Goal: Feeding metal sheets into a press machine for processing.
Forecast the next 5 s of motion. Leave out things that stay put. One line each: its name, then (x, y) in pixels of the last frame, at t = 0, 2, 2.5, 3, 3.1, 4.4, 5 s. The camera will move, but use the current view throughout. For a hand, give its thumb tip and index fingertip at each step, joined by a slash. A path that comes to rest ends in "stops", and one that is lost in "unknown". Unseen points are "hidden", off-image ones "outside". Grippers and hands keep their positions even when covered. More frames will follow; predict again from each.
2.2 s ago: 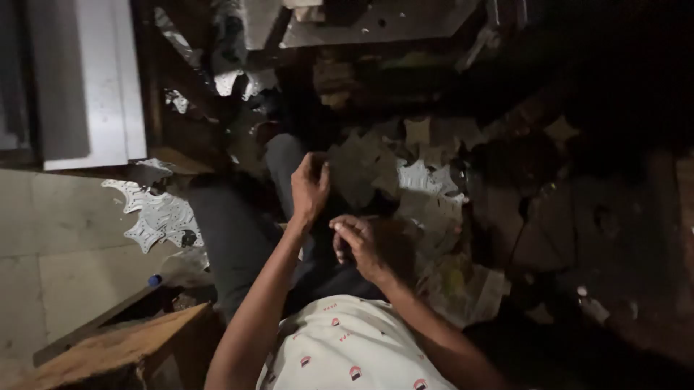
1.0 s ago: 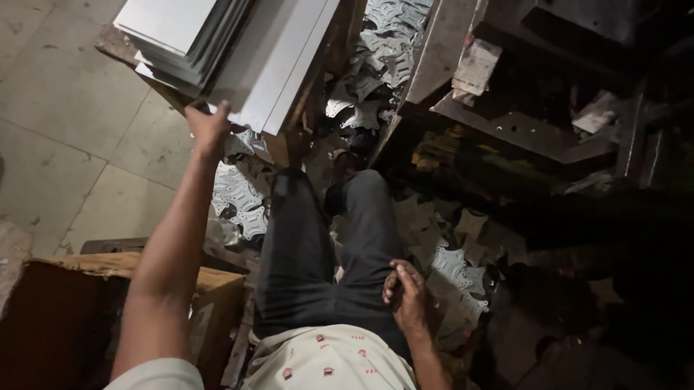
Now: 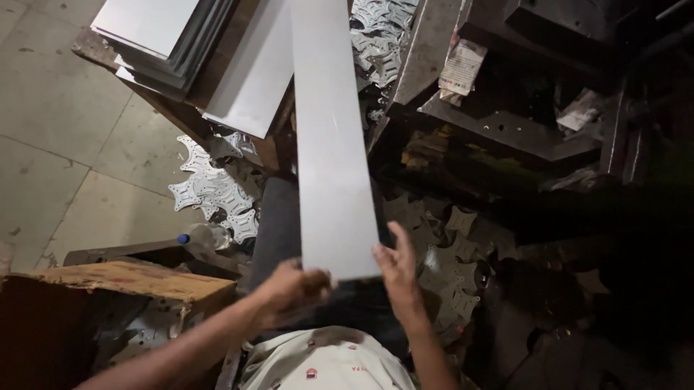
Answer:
long grey metal sheet: (330, 119) (571, 256) (562, 244) (557, 248) (558, 248) (576, 250) (579, 246)
left hand: (324, 272)/(327, 274) (540, 168)/(534, 177) (540, 143)/(531, 156) (539, 152)/(524, 164) (539, 153)/(525, 165) (541, 195)/(530, 185) (550, 182)/(535, 193)

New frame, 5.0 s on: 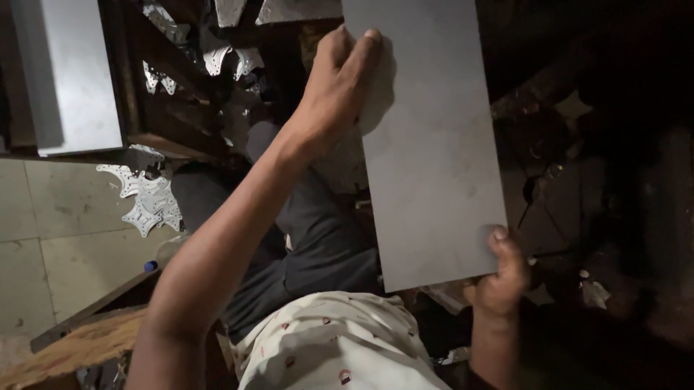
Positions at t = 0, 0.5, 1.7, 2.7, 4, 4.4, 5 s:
long grey metal sheet: (420, 97) (416, 87) (412, 40) (431, 4) hidden hidden hidden
left hand: (373, 34)/(375, 56) (360, 49)/(362, 51) (371, 69)/(349, 65) outside unknown
right hand: (477, 253)/(488, 240) (478, 240)/(482, 227) (481, 129)/(446, 153) (424, 184)/(409, 189) (353, 226)/(348, 232) (355, 218)/(350, 223) (353, 230)/(349, 233)

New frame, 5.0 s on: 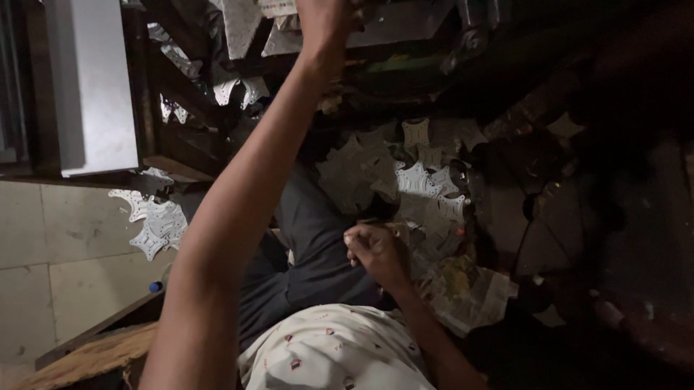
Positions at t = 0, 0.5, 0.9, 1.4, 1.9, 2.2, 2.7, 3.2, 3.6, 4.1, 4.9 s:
left hand: outside (306, 159)/(307, 155) (302, 166)/(304, 160) (310, 166)/(309, 161) (311, 170)/(309, 162) (308, 172)/(307, 162) (305, 172)/(305, 165) (302, 173)/(302, 167) (301, 173)/(301, 166) (306, 172)/(303, 164) (143, 157)/(69, 134)
right hand: (348, 238)/(344, 242) (322, 239)/(320, 241) (324, 240)/(320, 244) (323, 243)/(319, 245) (319, 235)/(313, 240) (325, 232)/(320, 242) (323, 230)/(317, 239) (319, 230)/(315, 239) (317, 234)/(314, 243) (324, 228)/(318, 235) (323, 224)/(317, 231)

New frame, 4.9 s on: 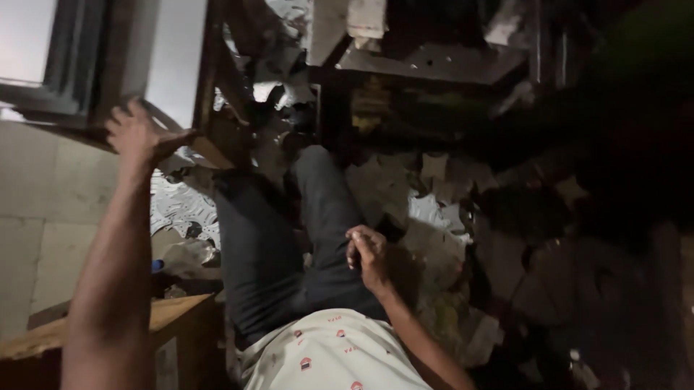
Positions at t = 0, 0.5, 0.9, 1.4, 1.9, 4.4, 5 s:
long grey metal sheet: (171, 56) (162, 56) (170, 78) (180, 105) (341, 135) (491, 198) (502, 204)
left hand: (194, 137)/(131, 101) (150, 127)/(109, 103) unknown
right hand: (356, 233)/(348, 239) (359, 233)/(352, 238) (356, 234)/(349, 239) (353, 235)/(346, 241) (351, 243)/(339, 222) unknown

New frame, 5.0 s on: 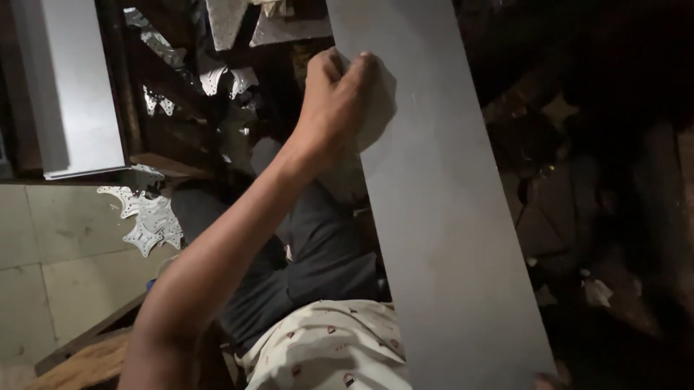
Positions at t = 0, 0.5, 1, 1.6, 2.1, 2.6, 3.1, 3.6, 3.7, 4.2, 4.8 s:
long grey metal sheet: (425, 157) (418, 153) (422, 140) (404, 113) (393, 103) (386, 69) (383, 57) (366, 47) (375, 58) (378, 30) outside
left hand: (366, 51)/(372, 68) (360, 48)/(365, 62) (341, 79)/(356, 81) (355, 64)/(360, 88) (333, 94)/(333, 88) (333, 29)/(340, 37) (327, 28)/(336, 34) (346, 106)/(348, 100) (349, 101)/(353, 96) (330, 11)/(327, 18) (331, 2)/(330, 17)

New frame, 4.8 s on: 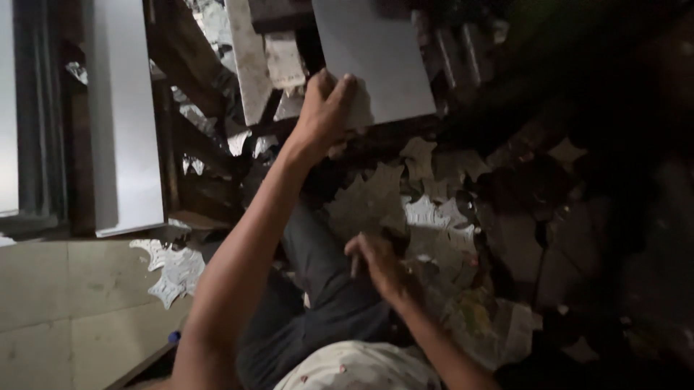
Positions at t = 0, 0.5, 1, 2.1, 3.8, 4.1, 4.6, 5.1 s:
long grey metal sheet: (371, 52) (368, 26) outside outside hidden hidden hidden hidden
left hand: (350, 74)/(350, 85) (351, 88)/(362, 94) (326, 16)/(340, 35) (338, 7)/(356, 21) (344, 210)/(337, 190) (340, 203)/(337, 198) (333, 201)/(331, 193) (172, 155)/(161, 154)
right hand: (364, 237)/(350, 253) (339, 266)/(334, 277) (337, 271)/(334, 283) (334, 268)/(332, 278) (355, 247)/(357, 251) (347, 256)/(350, 260) (342, 256)/(343, 263) (342, 252)/(345, 261)

